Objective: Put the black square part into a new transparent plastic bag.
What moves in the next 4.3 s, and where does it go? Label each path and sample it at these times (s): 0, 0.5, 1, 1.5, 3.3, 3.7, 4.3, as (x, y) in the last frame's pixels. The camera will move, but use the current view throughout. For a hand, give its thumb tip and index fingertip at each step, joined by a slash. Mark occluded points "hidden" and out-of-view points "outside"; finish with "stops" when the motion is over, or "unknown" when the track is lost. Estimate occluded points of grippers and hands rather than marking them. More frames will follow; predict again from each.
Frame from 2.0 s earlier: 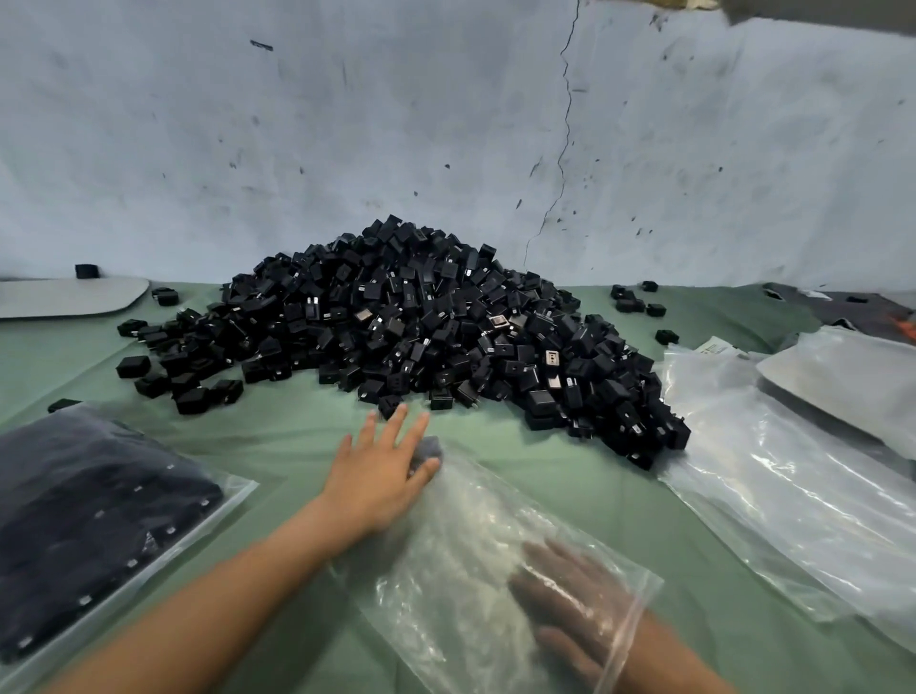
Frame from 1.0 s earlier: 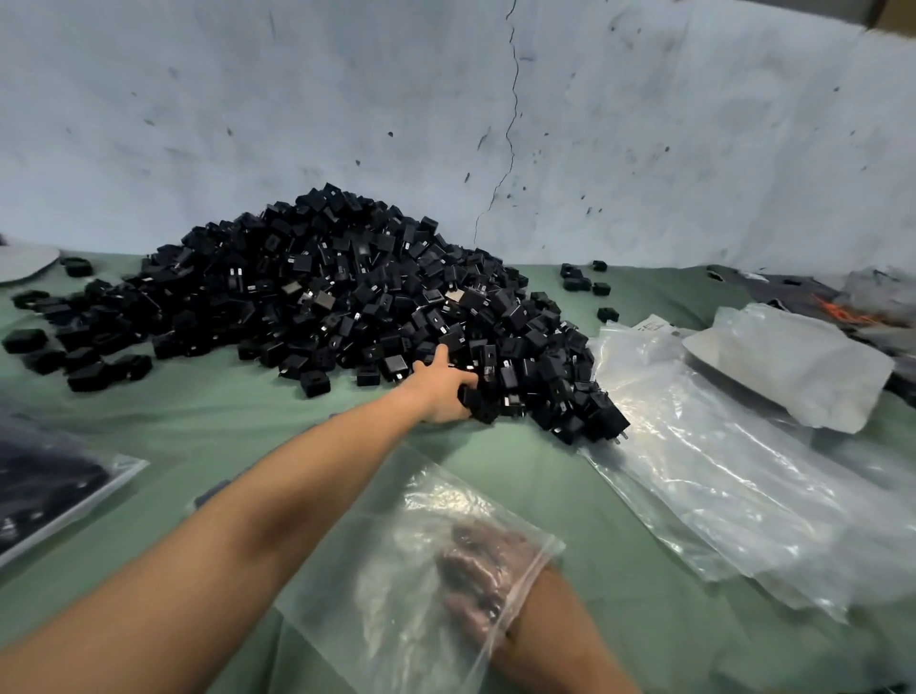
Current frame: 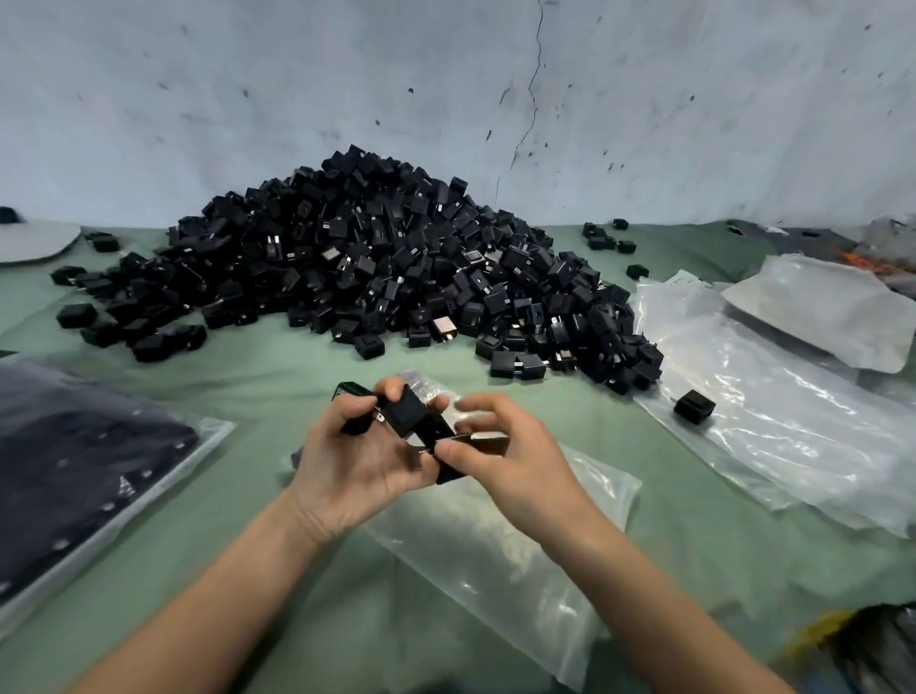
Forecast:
clear plastic zip bag: (487, 537) (487, 537) (459, 491) (460, 495) hidden hidden (450, 493)
black square charger plug: (452, 459) (623, 466) (561, 534) (588, 523) hidden hidden (339, 475)
black square charger plug: (404, 411) (364, 400) (289, 379) (287, 380) (266, 380) stops
black square charger plug: (352, 405) (319, 390) (248, 392) (247, 394) (227, 395) stops
black square charger plug: (432, 429) (397, 410) (321, 385) (320, 386) (292, 384) stops
left hand: (397, 405)/(403, 398) (354, 386)/(362, 390) (270, 373)/(278, 371) (271, 372)/(279, 371) (250, 368)/(261, 367) stops
right hand: (436, 443)/(449, 409) (625, 453)/(610, 438) (558, 573)/(532, 515) (570, 552)/(566, 513) unknown

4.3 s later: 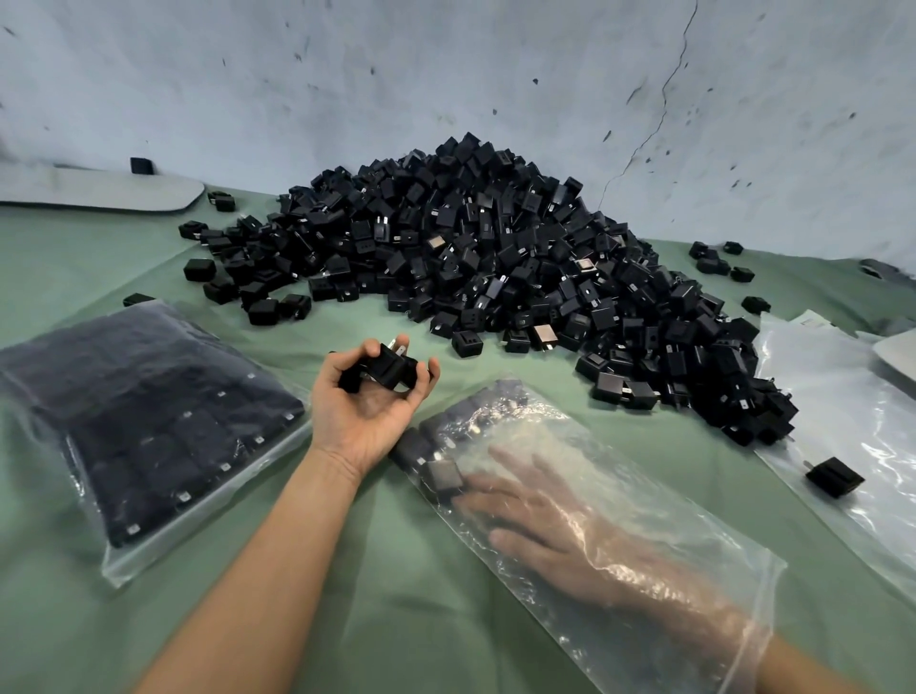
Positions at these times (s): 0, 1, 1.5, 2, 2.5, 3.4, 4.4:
clear plastic zip bag: (587, 537) (614, 577) (614, 577) (614, 577) (614, 577) (596, 562) (578, 554)
black square charger plug: (389, 368) (496, 400) (552, 458) (808, 499) (775, 674) (538, 545) (478, 475)
black square charger plug: (348, 376) (441, 390) (495, 427) (464, 406) (403, 376) (356, 364) (354, 362)
black square charger plug: (411, 373) (513, 422) (514, 434) (514, 446) (444, 395) (398, 375) (396, 371)
left hand: (382, 352)/(384, 353) (492, 365)/(516, 379) (552, 417)/(587, 439) (509, 404)/(536, 405) (421, 352)/(445, 350) (382, 337)/(403, 330) (376, 330)/(402, 326)
right hand: (477, 518)/(462, 470) (807, 545)/(793, 598) (533, 486)/(551, 404) (768, 510)/(814, 459) outside/(772, 665) (573, 616)/(547, 535) (500, 549)/(469, 496)

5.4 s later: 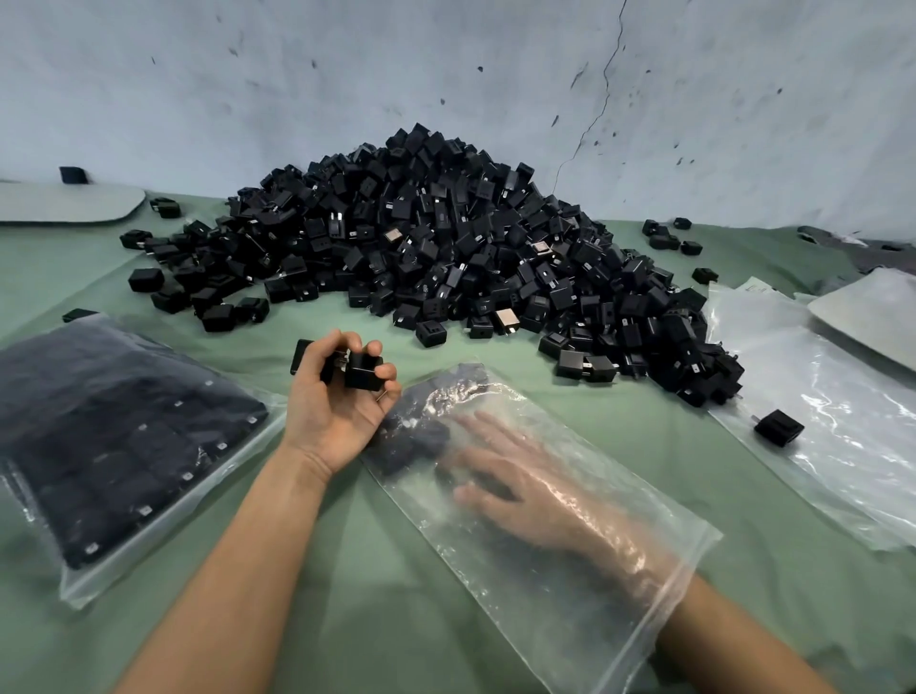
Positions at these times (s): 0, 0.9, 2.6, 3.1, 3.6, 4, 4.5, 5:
clear plastic zip bag: (544, 522) (521, 516) (524, 527) (545, 551) (545, 551) (545, 551) (545, 551) (564, 523)
black square charger plug: (312, 361) (299, 363) (333, 363) (421, 411) (494, 437) (612, 467) (761, 614) (573, 549)
black square charger plug: (364, 372) (342, 381) hidden hidden hidden (443, 410) (391, 390) (372, 389)
left hand: (348, 330)/(361, 350) (343, 343)/(348, 356) (374, 354)/(368, 367) (426, 413)/(428, 389) (477, 452)/(478, 422) (472, 403)/(465, 404) (406, 383)/(410, 383) (379, 378)/(388, 373)
right hand: (445, 483)/(427, 443) (436, 500)/(413, 453) (479, 488)/(453, 443) (680, 566)/(659, 572) (487, 488)/(469, 471) (644, 487)/(606, 480) (766, 636)/(740, 650) (569, 596)/(527, 570)

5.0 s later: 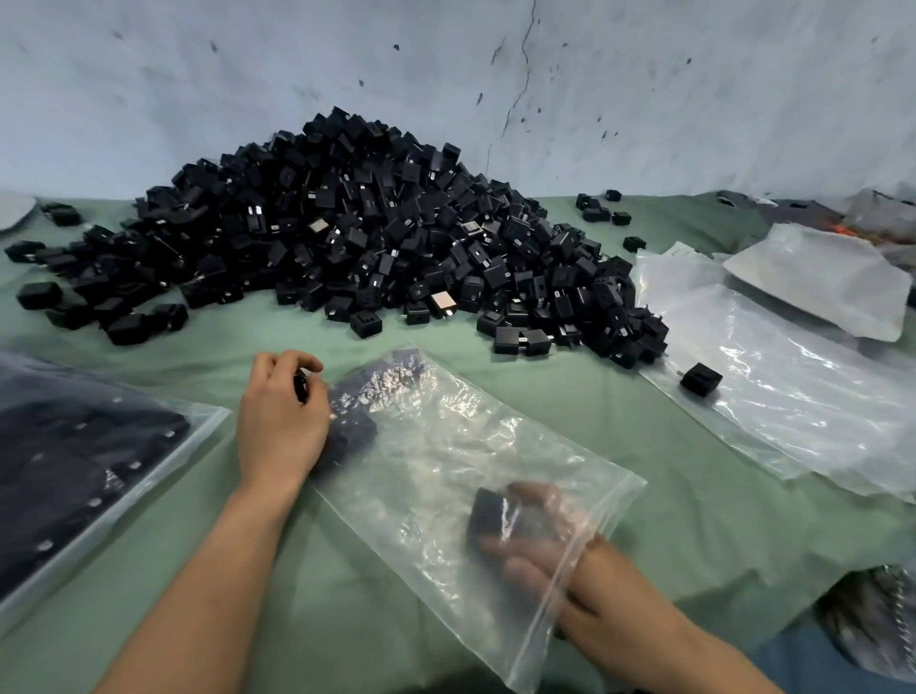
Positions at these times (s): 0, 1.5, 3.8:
clear plastic zip bag: (465, 494) (470, 509) (483, 509)
black square charger plug: (492, 518) (382, 410) (382, 410)
black square charger plug: (302, 386) (467, 415) hidden
left hand: (308, 375)/(318, 368) (500, 437)/(494, 380) (440, 365)/(436, 336)
right hand: (504, 564)/(465, 546) (641, 513)/(607, 522) (411, 357)/(389, 310)

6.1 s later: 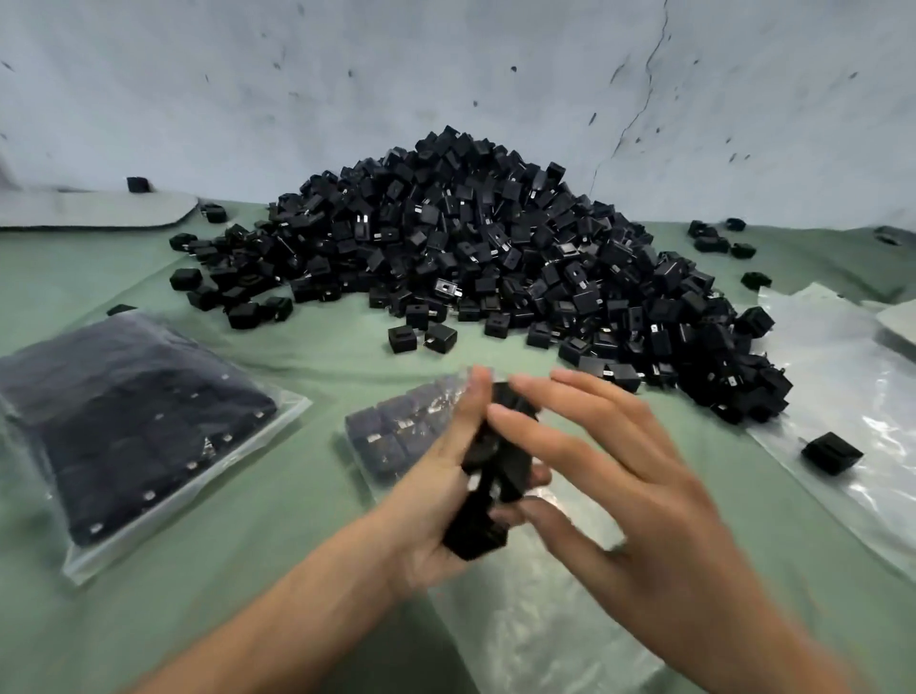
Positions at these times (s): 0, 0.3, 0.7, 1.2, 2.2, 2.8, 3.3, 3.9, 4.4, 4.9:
clear plastic zip bag: (522, 572) (522, 572) (522, 572) (510, 510) (511, 511) (521, 513) (528, 514) (532, 507) (542, 501) (535, 498)
black square charger plug: (504, 472) (511, 492) (776, 693) (628, 587) (591, 600) (537, 480) (508, 414) (501, 401) hidden hidden
handful of black charger plugs: (490, 465) (489, 491) (323, 366) (321, 367) (320, 366) (325, 367) (329, 369) (416, 336) (410, 342) (410, 343)
left hand: (481, 359)/(545, 409) (486, 374)/(557, 448) (277, 308)/(334, 338) (268, 316)/(327, 335) (266, 316)/(329, 337) (274, 316)/(338, 339) (280, 315)/(343, 343) (444, 317)/(429, 356) (449, 350)/(412, 359) (448, 356)/(412, 352)
right hand: (512, 492)/(480, 419) (505, 512)/(502, 438) (722, 683)/(701, 638) (598, 587)/(633, 596) (605, 628)/(586, 643) unknown

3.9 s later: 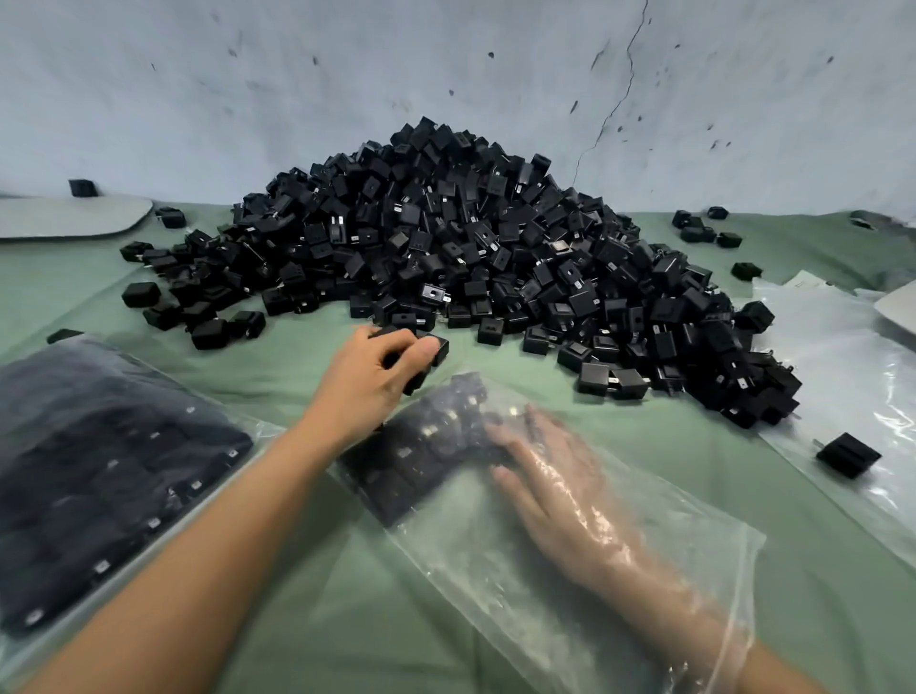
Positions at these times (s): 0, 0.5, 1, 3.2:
clear plastic zip bag: (551, 544) (561, 536) (554, 536) (597, 590)
handful of black charger plugs: (409, 356) (399, 356) (398, 357) (519, 396)
left hand: (440, 334)/(424, 376) (442, 364)/(402, 375) (441, 370)/(401, 366) (567, 419)/(579, 362)
right hand: (493, 455)/(475, 420) (465, 460)/(447, 412) (489, 474)/(465, 418) (797, 520)/(758, 485)

